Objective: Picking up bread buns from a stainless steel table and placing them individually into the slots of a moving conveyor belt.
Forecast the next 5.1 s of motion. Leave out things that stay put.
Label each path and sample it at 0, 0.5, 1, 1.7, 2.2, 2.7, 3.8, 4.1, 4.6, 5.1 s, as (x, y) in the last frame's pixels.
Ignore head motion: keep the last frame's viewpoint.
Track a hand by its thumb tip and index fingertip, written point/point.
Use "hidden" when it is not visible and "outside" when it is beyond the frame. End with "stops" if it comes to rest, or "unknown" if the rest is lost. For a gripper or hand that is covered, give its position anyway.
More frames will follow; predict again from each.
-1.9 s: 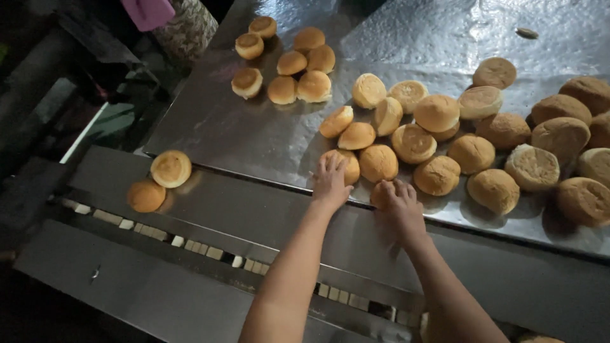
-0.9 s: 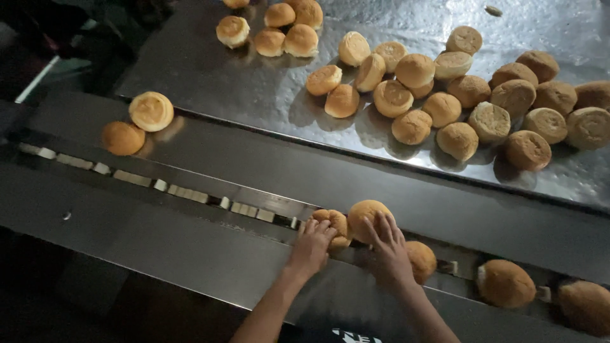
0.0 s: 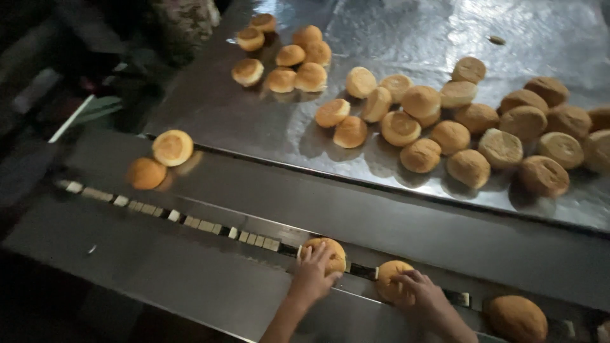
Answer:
golden bun: (324, 257) (438, 269) (438, 269) (438, 269) (438, 269) (438, 269) (438, 269) hidden hidden hidden
golden bun: (396, 281) (469, 284) (469, 284) (469, 284) (469, 284) (469, 284) hidden hidden hidden hidden
golden bun: (400, 128) (400, 128) (394, 136) (296, 204) (296, 204) (296, 204) (296, 204) (296, 204) (286, 212) (263, 244)
golden bun: (420, 155) (420, 155) (420, 152) (349, 211) (361, 266) outside stops
golden bun: (450, 137) (450, 137) (436, 136) (359, 184) (359, 184) (359, 184) (320, 261) (337, 286) stops
golden bun: (468, 168) (468, 168) (445, 177) (380, 216) (380, 216) (379, 218) (377, 281) (406, 303) stops
golden bun: (500, 148) (500, 148) (461, 147) (434, 201) (441, 209) (441, 209) (441, 209) (441, 209) (425, 213) (416, 272)
golden bun: (543, 176) (543, 176) (508, 158) (423, 221) (422, 286) (570, 337) (570, 337) (570, 337) hidden hidden
left hand: (341, 274)/(335, 251) (364, 169)/(357, 146) (410, 162)/(407, 140) (357, 244)/(342, 211) (343, 280)/(355, 261) (365, 271)/(370, 250) (327, 256)/(313, 234) (317, 232)/(310, 217) (292, 221)/(282, 214) (269, 244)/(253, 244)
right hand: (397, 303)/(391, 279) (475, 171)/(502, 158) (445, 146)/(458, 134) (437, 224)/(433, 223) (435, 277)/(434, 267) (376, 239)/(388, 205) (383, 295)/(381, 263) (423, 283)/(426, 260) (426, 229)/(435, 204) (364, 261)/(377, 246)

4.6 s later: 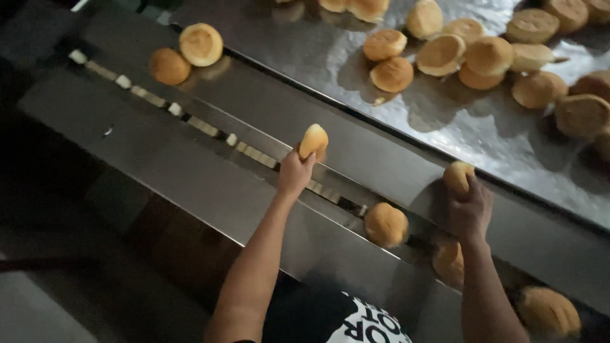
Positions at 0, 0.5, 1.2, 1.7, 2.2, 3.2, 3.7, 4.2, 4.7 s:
golden bun: (314, 143) (284, 168) (356, 182) stops
golden bun: (386, 225) (386, 225) (468, 256) (521, 272) hidden hidden hidden hidden hidden
golden bun: (459, 178) (439, 228) (439, 228) (439, 228) (439, 228) (439, 228) (439, 228) hidden hidden
golden bun: (384, 45) (384, 45) (384, 45) (384, 45) (381, 47) (260, 118) stops
golden bun: (392, 74) (392, 74) (392, 74) (392, 74) (399, 84) (304, 143) (314, 160) (322, 166) (364, 187)
golden bun: (424, 18) (424, 18) (424, 18) (424, 18) (425, 31) (301, 96) stops
golden bun: (440, 55) (440, 55) (440, 55) (440, 55) (445, 57) (344, 203) (344, 203) (427, 236) (586, 330)
golden bun: (539, 90) (539, 90) (539, 90) (539, 90) (532, 93) (444, 229) (440, 251) (487, 274) (487, 274)
pale bun: (530, 57) (530, 57) (530, 57) (530, 57) (530, 46) (356, 144) stops
left hand: (316, 155)/(307, 145) (289, 171)/(270, 168) (344, 151)/(337, 136) (400, 82)/(392, 45) (438, 63)/(433, 38) (313, 186)/(310, 177) (322, 185)/(326, 175) (326, 196)/(329, 195) (369, 216)/(372, 218)
right hand: (449, 196)/(468, 174) (380, 210)/(395, 199) (460, 256)/(472, 246) (475, 160)/(496, 146) (530, 51)/(542, 57) (467, 226)/(447, 239) (464, 254)/(469, 255) (425, 250)/(433, 232) (437, 212)/(453, 192)

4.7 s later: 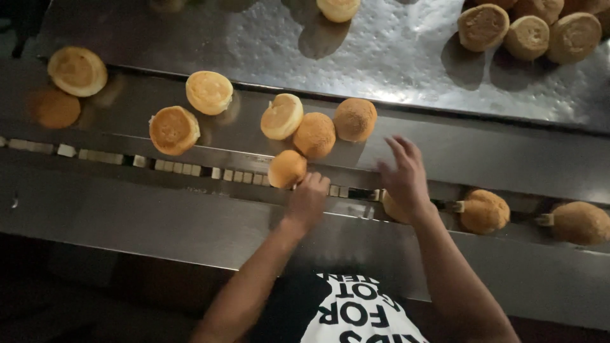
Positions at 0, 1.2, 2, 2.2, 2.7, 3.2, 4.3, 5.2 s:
golden bun: (174, 130) (174, 130) (174, 130) (174, 130) (183, 134) (256, 175) (282, 184) hidden
golden bun: (287, 170) (411, 260) (411, 260) (411, 260) (411, 260) hidden hidden hidden
golden bun: (209, 92) (209, 92) (209, 92) (209, 92) (220, 101) (308, 152) (340, 196) hidden
golden bun: (315, 134) (316, 134) (311, 188) (332, 189) (372, 194) (408, 204) (408, 204) hidden
pale bun: (282, 116) (282, 115) (253, 175) (265, 179) (303, 185) (303, 185) (303, 185) hidden
left hand: (320, 190)/(323, 190) (297, 141)/(285, 117) (247, 175)/(248, 168) (245, 162)/(243, 155) (210, 113)/(212, 110) (272, 194)/(280, 160) (275, 150)/(275, 139) (368, 5)/outside
right hand: (379, 162)/(387, 138) (325, 170)/(327, 136) (316, 211)/(312, 189) (336, 216)/(332, 193) (366, 217)/(371, 195) (300, 189)/(296, 151) (355, 205)/(357, 193) (529, 4)/outside

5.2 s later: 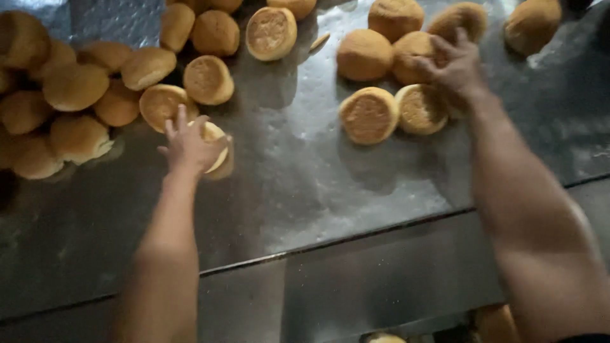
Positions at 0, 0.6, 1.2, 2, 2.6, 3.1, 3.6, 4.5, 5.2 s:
golden bun: (210, 146) outside outside outside outside outside outside hidden hidden
golden bun: (167, 107) (199, 339) (199, 339) outside outside stops
golden bun: (369, 115) (262, 326) outside outside outside outside hidden hidden hidden
golden bun: hidden (231, 249) (231, 249) (231, 249) (231, 249) (231, 249) (231, 249) (205, 333) outside
golden bun: hidden hidden (366, 264) (366, 264) (366, 264) (366, 264) (366, 264) outside outside
left hand: (231, 137)/(209, 120) outside outside outside outside outside outside (236, 296)/(224, 283) outside
right hand: (417, 62)/(432, 40) (270, 301)/(263, 265) outside outside outside outside outside (346, 307)/(338, 284) outside/(342, 337)

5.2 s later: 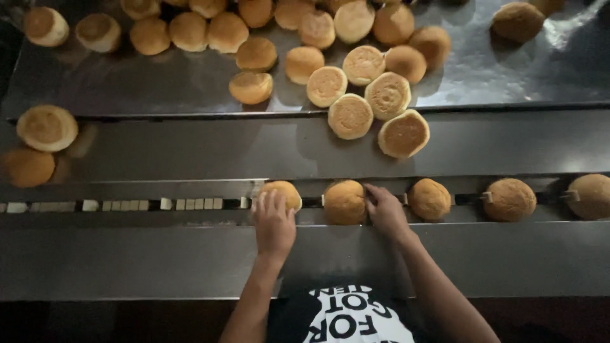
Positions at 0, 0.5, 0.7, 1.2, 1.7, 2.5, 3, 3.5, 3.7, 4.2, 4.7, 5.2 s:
golden bun: (280, 198) (353, 198) (353, 198) (353, 198) (353, 198) (353, 198) (353, 198) (353, 198) (353, 198) hidden hidden hidden
golden bun: (345, 202) (423, 196) (423, 196) (423, 196) (423, 196) (423, 196) (423, 196) hidden hidden hidden hidden hidden
golden bun: (403, 133) (375, 135) (352, 164) (322, 196) (328, 198) (484, 197) (484, 197) (484, 197) (484, 197) (484, 197) (484, 197) hidden
golden bun: (350, 116) (338, 114) (297, 127) (231, 115) (255, 137) (257, 143) (240, 166) (251, 165) (251, 165) (249, 164) (271, 208) (290, 201)
golden bun: (388, 95) (374, 100) (343, 130) (274, 133) (288, 165) (292, 172) (352, 188) (382, 190) (426, 189) (444, 189) (507, 180) (507, 180)
golden bun: (364, 65) (364, 65) (364, 65) (261, 97) (275, 131) (277, 142) (320, 190) (340, 189) (335, 195) (382, 170) stops
golden bun: hidden hidden hidden hidden hidden hidden (248, 123) (248, 123) (248, 123) (248, 123) (275, 170) (379, 203)
golden bun: (405, 64) (405, 64) (405, 64) (405, 64) (405, 64) (405, 64) (405, 64) (405, 64) (405, 64) (405, 64) (389, 77) (386, 198)
golden bun: hidden hidden hidden hidden hidden hidden hidden hidden hidden (426, 48) (431, 62) (390, 130)
left hand: (293, 210)/(285, 198) (345, 140)/(350, 115) (340, 132)/(320, 118) (267, 148)/(257, 124) (281, 180)/(274, 151) (282, 188)/(283, 168) (267, 164)/(270, 147) (349, 203)/(364, 181) (342, 202)/(339, 186) (298, 172)/(283, 142) (272, 188)/(269, 179) (285, 195)/(286, 175)
right hand: (365, 200)/(364, 184) (363, 151)/(379, 124) (349, 151)/(354, 154) (322, 189)/(331, 189) (336, 199)/(345, 169) (292, 194)/(320, 144) (364, 183)/(369, 185) (394, 181)/(381, 186) (438, 186)/(449, 186) (456, 176)/(475, 197) (386, 89)/(397, 63) (390, 212)/(379, 188)

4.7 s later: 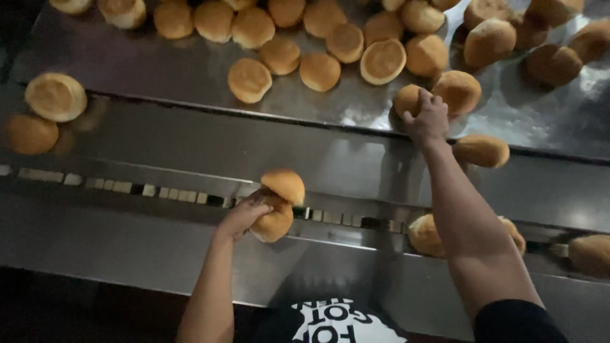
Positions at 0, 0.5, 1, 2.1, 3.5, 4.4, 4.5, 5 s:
golden bun: (272, 219) (291, 213) (336, 220) (337, 224) hidden hidden hidden hidden
golden bun: (283, 187) (389, 249) (389, 249) (389, 249) hidden hidden hidden hidden
golden bun: (412, 102) (390, 226) (429, 234) hidden hidden hidden hidden hidden
golden bun: (480, 151) (480, 151) (447, 189) (261, 214) (352, 227) hidden hidden hidden
golden bun: (457, 92) (403, 152) (403, 152) (403, 152) (291, 213) (317, 222) (317, 222) hidden
golden bun: hidden hidden hidden hidden (244, 197) (277, 211) (277, 219) (304, 214)
golden bun: hidden hidden hidden hidden (337, 121) (277, 158) (248, 184) (246, 208)
left hand: (276, 201)/(274, 189) (287, 207)/(291, 186) (331, 215)/(338, 199) (256, 224)/(250, 219) (230, 196)/(237, 192) (269, 233)/(271, 218) (256, 247)/(258, 247) (73, 127)/(13, 111)
right hand: (406, 113)/(422, 89) (392, 241)/(384, 215) (443, 212)/(467, 175) (353, 210)/(363, 191) (288, 233)/(280, 210) (292, 163)/(291, 164) (260, 185)/(258, 182) (263, 190)/(273, 187)

